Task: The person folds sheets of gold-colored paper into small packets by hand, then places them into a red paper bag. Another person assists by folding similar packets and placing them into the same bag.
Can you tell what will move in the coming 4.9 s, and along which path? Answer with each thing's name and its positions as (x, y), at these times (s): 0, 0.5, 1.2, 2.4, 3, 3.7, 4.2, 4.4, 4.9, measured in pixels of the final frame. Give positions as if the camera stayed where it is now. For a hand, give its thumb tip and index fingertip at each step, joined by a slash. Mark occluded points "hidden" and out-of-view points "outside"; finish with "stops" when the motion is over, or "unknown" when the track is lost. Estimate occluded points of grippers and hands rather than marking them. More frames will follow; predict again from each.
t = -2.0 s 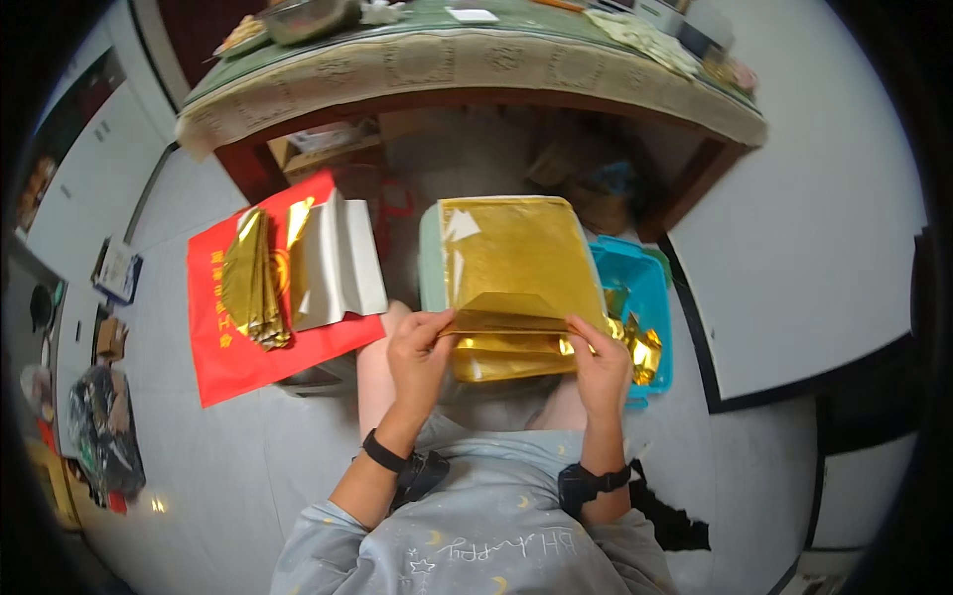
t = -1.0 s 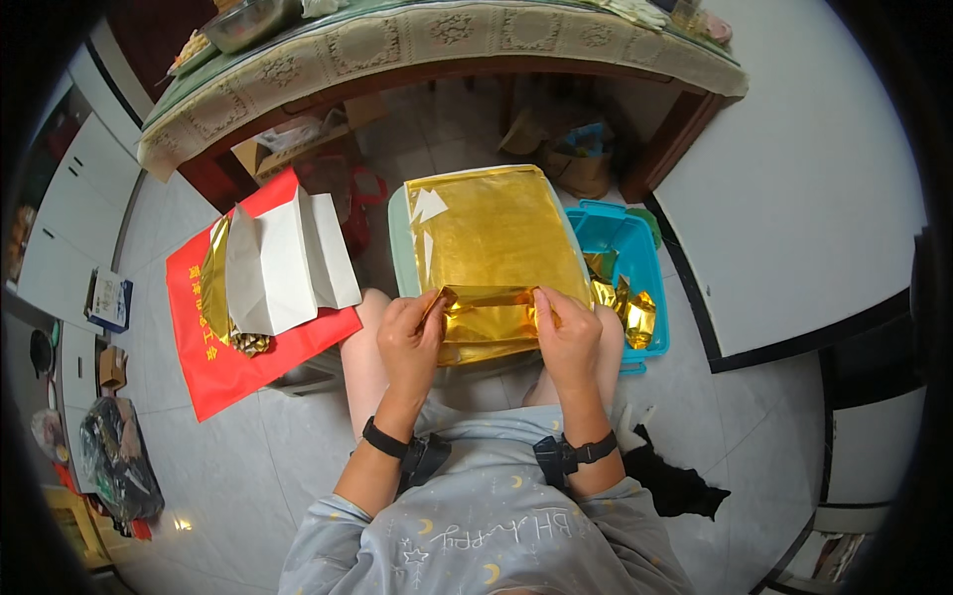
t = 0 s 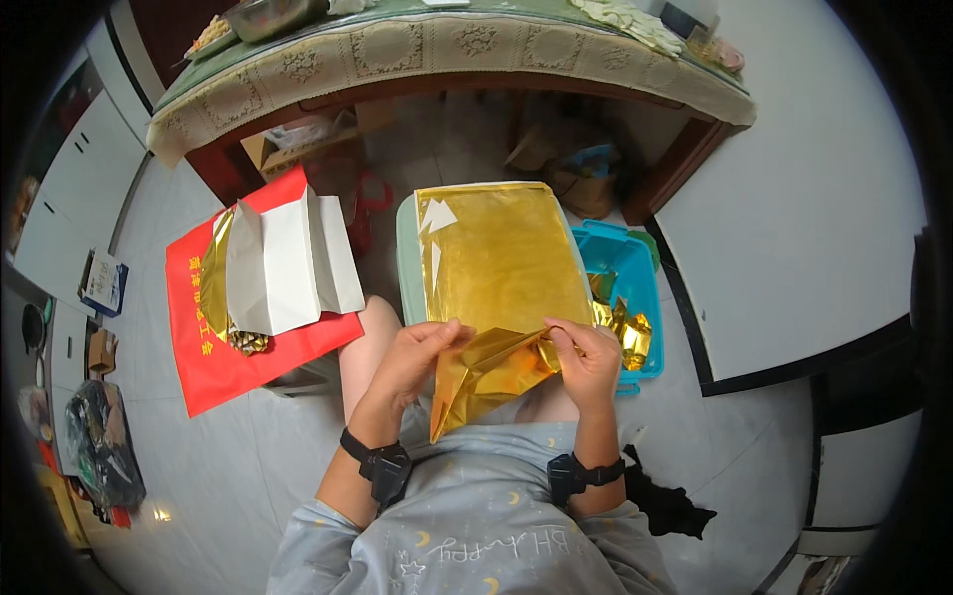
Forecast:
folded gold foil paper packet: (488, 372) (487, 376) (469, 274) (516, 308) (507, 334) (526, 336) (538, 342) (537, 348) (500, 286)
left hand: (454, 322)/(468, 331) (480, 332)/(488, 343) (489, 326)/(481, 340) (464, 337)/(454, 345) (486, 279)/(469, 283) (474, 266)/(488, 263) (504, 292)/(509, 302) (506, 291)/(507, 304) (450, 261)/(466, 267)
right hand: (552, 330)/(553, 320) (546, 332)/(546, 324) (522, 310)/(523, 310) (548, 285)/(571, 267) (546, 280)/(557, 278) (565, 279)/(571, 278) (572, 285)/(580, 288) (574, 287)/(584, 288) (554, 313)/(552, 293)

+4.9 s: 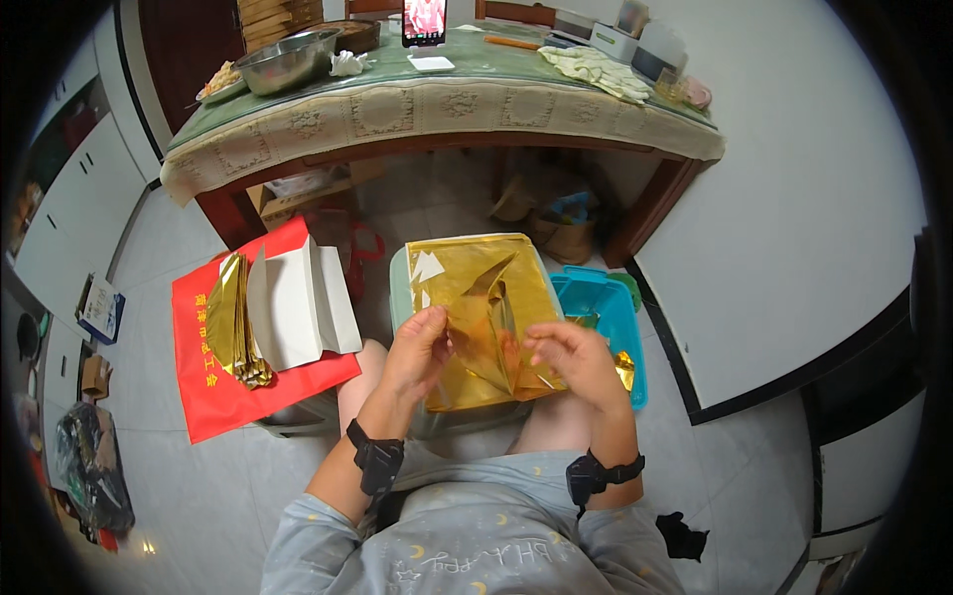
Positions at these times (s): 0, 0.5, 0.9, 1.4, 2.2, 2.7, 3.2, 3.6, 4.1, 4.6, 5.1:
folded gold foil paper packet: (482, 327) (463, 358) (460, 344) (476, 308) (474, 310) (466, 393) (465, 398) (468, 398) (482, 347) (483, 312) (491, 319)
left hand: (438, 306)/(452, 310) (429, 302)/(443, 300) (413, 303)/(424, 301) (467, 348)/(458, 347) (463, 347)/(456, 357) (443, 338)/(449, 348) (452, 348)/(450, 359) (457, 350)/(449, 360) (428, 335)/(433, 335) (470, 354)/(468, 359) (465, 357)/(456, 376)
right hand: (531, 348)/(530, 331) (500, 391)/(498, 402) (491, 371)/(490, 383) (518, 330)/(516, 340) (513, 339)/(514, 345) (521, 368)/(519, 355) (518, 366)/(516, 355) (519, 367)/(516, 356) (541, 344)/(544, 346) (509, 346)/(510, 361) (509, 361)/(508, 375)

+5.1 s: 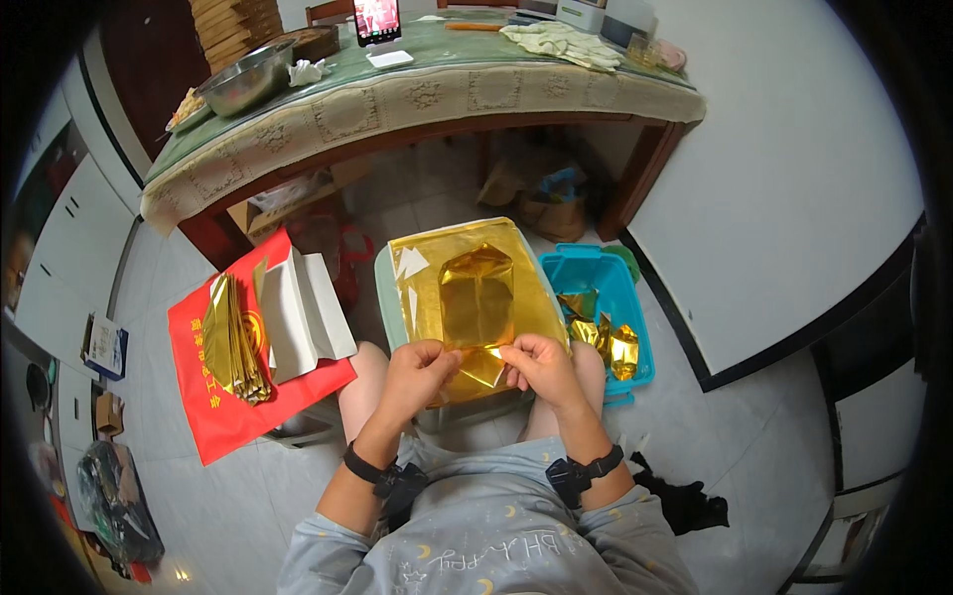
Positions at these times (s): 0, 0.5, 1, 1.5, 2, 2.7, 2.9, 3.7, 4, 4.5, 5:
folded gold foil paper packet: (478, 308) (605, 286) (618, 340) hidden hidden hidden hidden hidden hidden hidden hidden
creased gold sheet with white back: (305, 312) (305, 312) (305, 312) (305, 312) (286, 312) (270, 307) (272, 303) (384, 246) (458, 300) (472, 296) (477, 287)
left hand: (456, 350)/(450, 370) (451, 362)/(448, 381) (395, 372)/(398, 371) (339, 378)/(312, 332) (327, 360)/(324, 342) (343, 365)/(338, 348) (349, 372)/(345, 352) (440, 331)/(415, 290) (376, 360)/(370, 340) (426, 297)/(432, 251) (433, 322)/(445, 304)
right hand: (502, 348)/(503, 363) (623, 304)/(618, 320) (618, 346)/(612, 354) (578, 334)/(575, 336) (440, 382)/(439, 376) (244, 359)/(258, 335) (256, 330)/(287, 328) (464, 308)/(432, 296) (533, 350)/(520, 348) (551, 353)/(534, 348) (547, 300)/(544, 295)

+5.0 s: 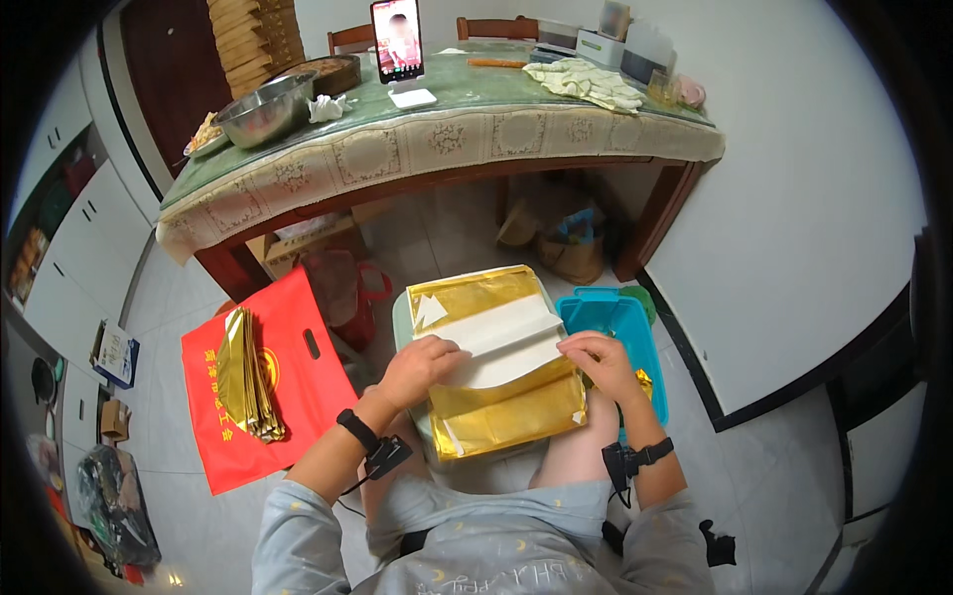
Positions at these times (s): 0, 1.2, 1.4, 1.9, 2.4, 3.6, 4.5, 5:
creased gold sheet with white back: (499, 344) (498, 365) (495, 365) (494, 365) (494, 366) (500, 360) stops
left hand: (452, 371)/(465, 354) (459, 392)/(448, 360) (450, 387)/(444, 368) (449, 380)/(440, 366) (447, 380)/(439, 366) (473, 385)/(499, 368) (473, 382)/(498, 367) (480, 390)/(494, 372)
right hand: (567, 354)/(564, 349) (538, 346)/(547, 345) (540, 346)/(546, 345) (540, 343)/(549, 342) (539, 344)/(547, 342) (499, 416)/(508, 373) (427, 478)/(426, 420) (518, 430)/(542, 379)

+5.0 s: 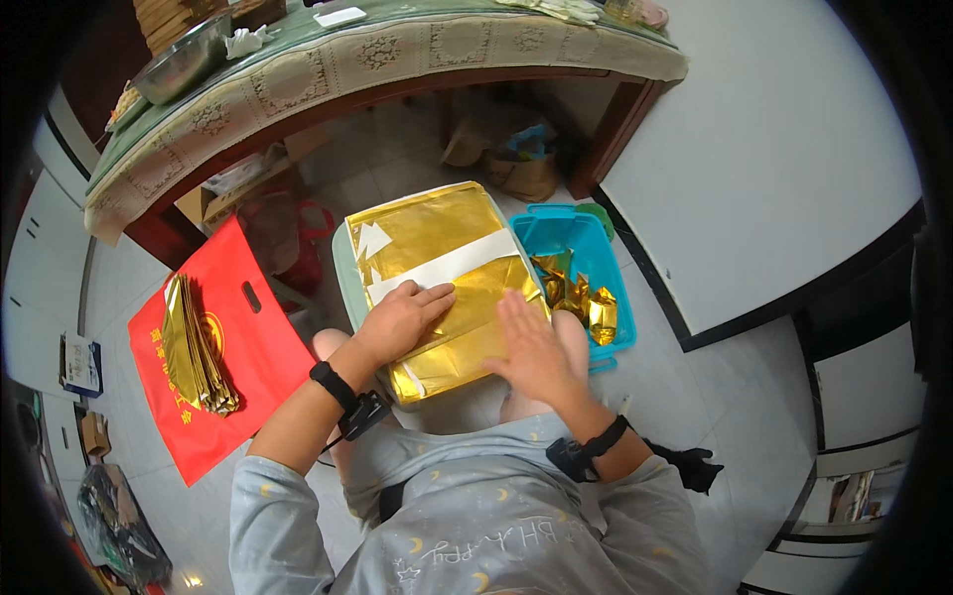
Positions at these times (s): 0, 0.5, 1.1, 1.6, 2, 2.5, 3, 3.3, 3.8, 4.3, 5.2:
left hand: (437, 320)/(450, 299) (440, 321)/(451, 297) (434, 330)/(452, 301) (443, 339)/(448, 302) (443, 340)/(448, 303) (440, 338)/(451, 305) (438, 338)/(448, 306) (439, 341)/(446, 308) (439, 344)/(441, 309) (439, 345)/(442, 310) (450, 370)/(452, 318)
right hand: (483, 360)/(503, 303) (491, 323)/(516, 275) (466, 308)/(510, 260) (458, 323)/(472, 273) (501, 295)/(521, 255) (508, 276)/(517, 240) (502, 264)/(509, 253) (504, 258)/(510, 254) (504, 256)/(511, 253) (504, 258)/(512, 250) (524, 257)/(520, 247)

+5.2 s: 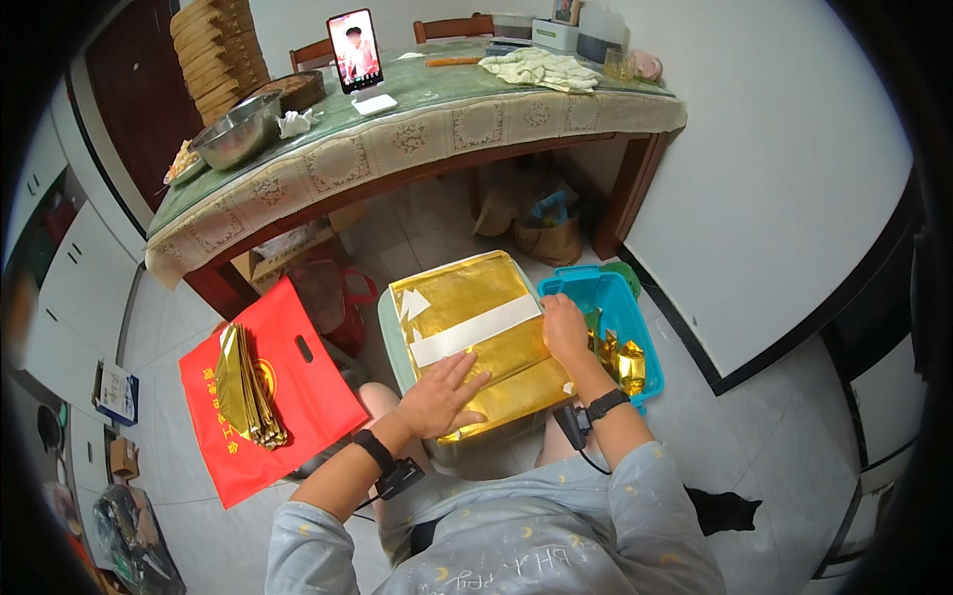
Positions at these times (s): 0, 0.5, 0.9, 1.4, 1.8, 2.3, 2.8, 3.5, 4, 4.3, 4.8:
right hand: (548, 316)/(545, 307) (492, 414)/(492, 361) (536, 386)/(554, 334) (489, 420)/(497, 364) (518, 379)/(534, 325) (501, 409)/(514, 348) (502, 419)/(516, 358) (534, 389)/(560, 334) (542, 359)/(553, 318) (471, 419)/(463, 390) (470, 423)/(462, 393)

